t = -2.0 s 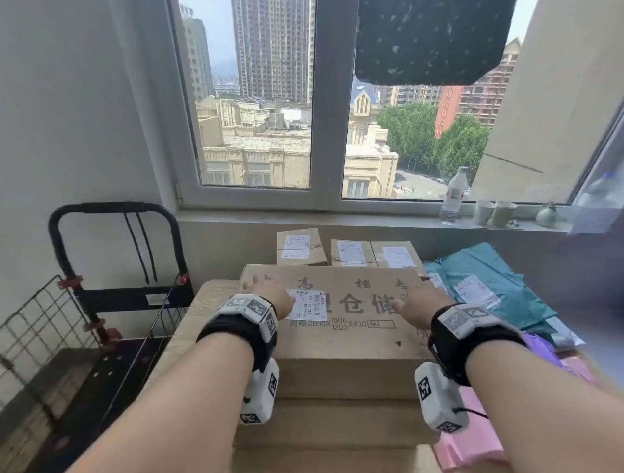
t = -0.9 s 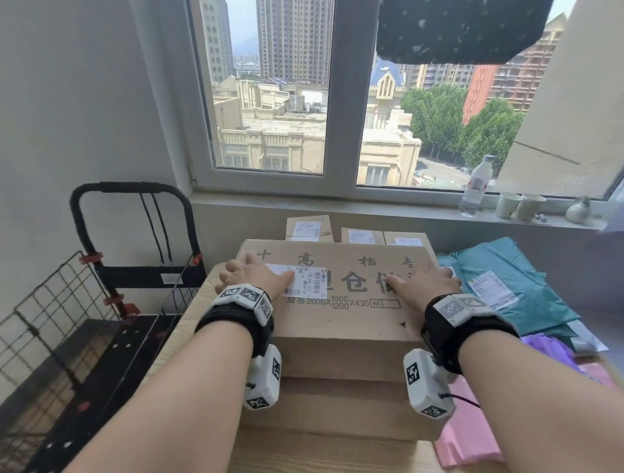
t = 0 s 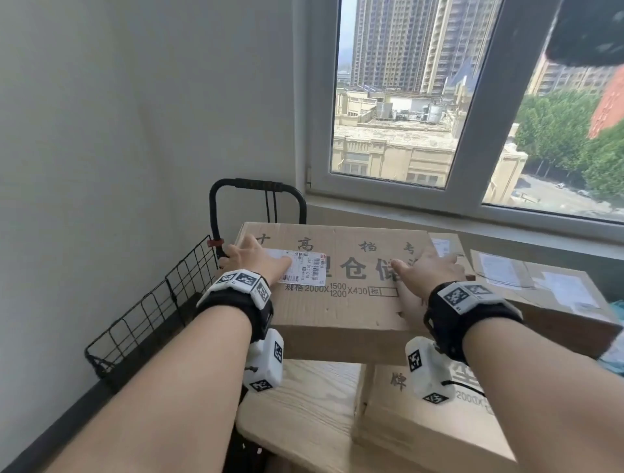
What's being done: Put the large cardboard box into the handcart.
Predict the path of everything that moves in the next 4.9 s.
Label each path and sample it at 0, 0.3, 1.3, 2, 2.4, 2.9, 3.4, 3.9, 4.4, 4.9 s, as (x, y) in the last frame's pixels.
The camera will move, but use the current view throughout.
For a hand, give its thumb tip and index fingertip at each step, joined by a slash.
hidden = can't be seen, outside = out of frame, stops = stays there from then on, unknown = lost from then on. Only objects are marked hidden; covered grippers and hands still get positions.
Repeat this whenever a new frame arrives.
large cardboard box with label on left: (339, 283) (269, 269) (214, 272) (221, 305) (215, 329) (218, 368) (218, 388) (218, 388) (199, 363) (199, 363)
left hand: (290, 258)/(253, 245) (223, 247)/(192, 234) (181, 255)/(152, 232) (189, 294)/(180, 283) (187, 313)/(179, 298) (193, 356)/(185, 342) (198, 373)/(187, 363) (198, 372)/(187, 360) (212, 359)/(213, 358) (221, 319)/(226, 314)
right hand: (393, 260)/(427, 254) (316, 250)/(348, 247) (252, 262)/(271, 260) (250, 294)/(268, 291) (243, 321)/(266, 320) (250, 355)/(267, 358) (250, 377)/(267, 381) (249, 379)/(266, 382) (238, 360)/(245, 360) (231, 323)/(239, 318)

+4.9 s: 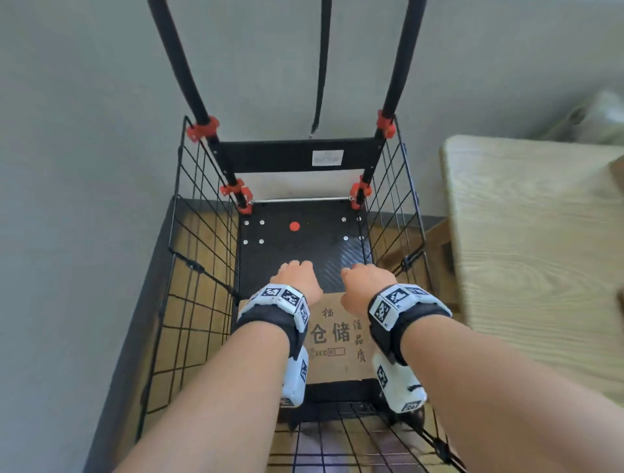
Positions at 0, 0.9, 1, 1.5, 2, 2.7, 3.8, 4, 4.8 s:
left hand: (316, 287)/(310, 268) (606, 306)/(579, 275) outside outside outside outside outside outside outside
right hand: (347, 294)/(345, 276) outside outside outside outside outside outside outside outside

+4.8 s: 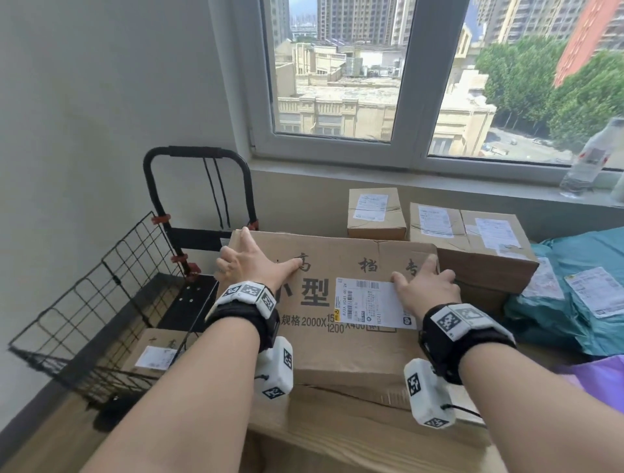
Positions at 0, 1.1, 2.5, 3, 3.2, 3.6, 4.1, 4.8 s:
large cardboard box with label on right: (331, 302) (182, 260) (162, 231) (171, 244) (178, 260) (194, 284) (202, 307) (200, 313)
left hand: (300, 260)/(243, 230) (164, 229)/(125, 208) (136, 212)/(118, 218) (143, 242)/(126, 230) (149, 259)/(135, 247) (165, 285)/(156, 272) (175, 306)/(167, 295) (176, 311)/(172, 301)
right hand: (398, 272)/(437, 256) (246, 238)/(279, 219) (204, 222)/(227, 221) (207, 242)/(230, 240) (213, 257)/(236, 254) (224, 281)/(243, 279) (232, 304)/(245, 304) (226, 313)/(238, 311)

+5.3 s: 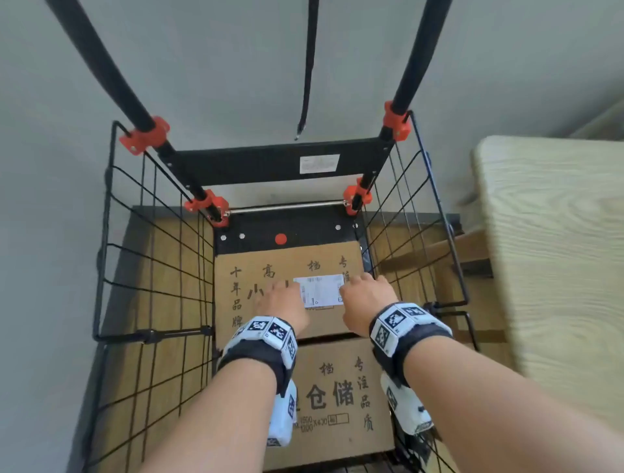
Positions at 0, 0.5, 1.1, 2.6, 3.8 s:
left hand: (296, 311)/(296, 288) (423, 306)/(406, 269) outside outside outside
right hand: (353, 307)/(345, 293) (479, 309)/(462, 294) outside outside outside

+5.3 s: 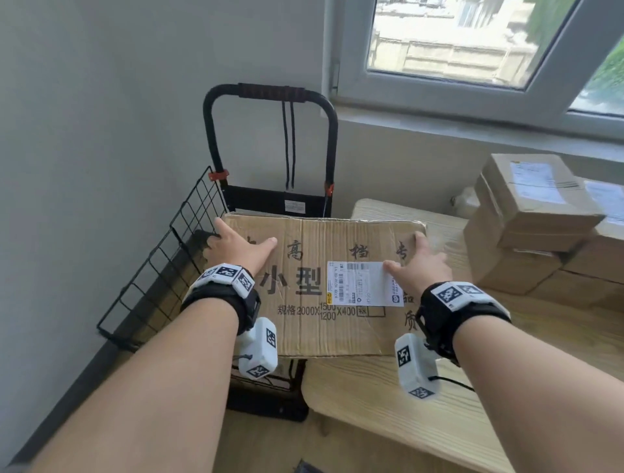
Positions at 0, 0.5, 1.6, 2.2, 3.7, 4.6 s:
large flat worn cardboard box: (322, 288) (292, 248) (250, 223) (259, 260) (255, 267) (255, 267)
left hand: (274, 238)/(214, 217) (245, 217)/(202, 210) (218, 213)/(193, 198) (233, 253)/(220, 242) (269, 244)/(276, 234) (401, 297)/(410, 284)
right hand: (388, 262)/(416, 237) (346, 225)/(372, 202) (295, 217)/(316, 219) (295, 255)/(312, 255) (286, 250)/(288, 246) (448, 312)/(453, 305)

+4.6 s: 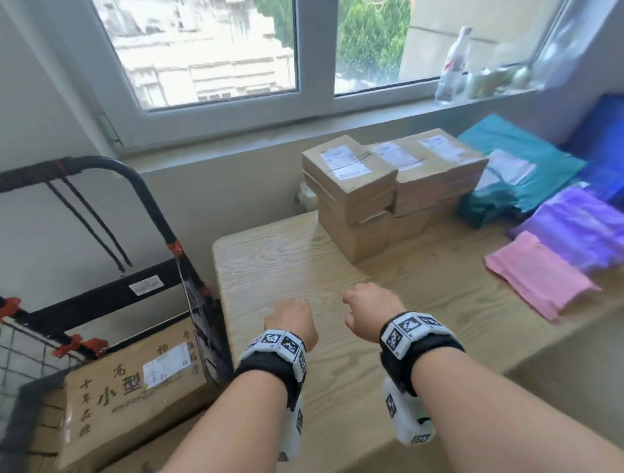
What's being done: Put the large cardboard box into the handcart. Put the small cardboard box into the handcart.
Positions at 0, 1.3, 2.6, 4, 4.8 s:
small cardboard box: (349, 176) (349, 176) (351, 170) (360, 206) (183, 311)
left hand: (303, 322)/(304, 303) (398, 170)/(396, 164) (351, 171)/(334, 183) (354, 201)/(330, 209) (134, 316)/(135, 322)
right hand: (346, 310)/(346, 300) (436, 186)/(431, 182) (380, 172)/(384, 171) (381, 188)/(376, 196) (192, 304)/(201, 297)

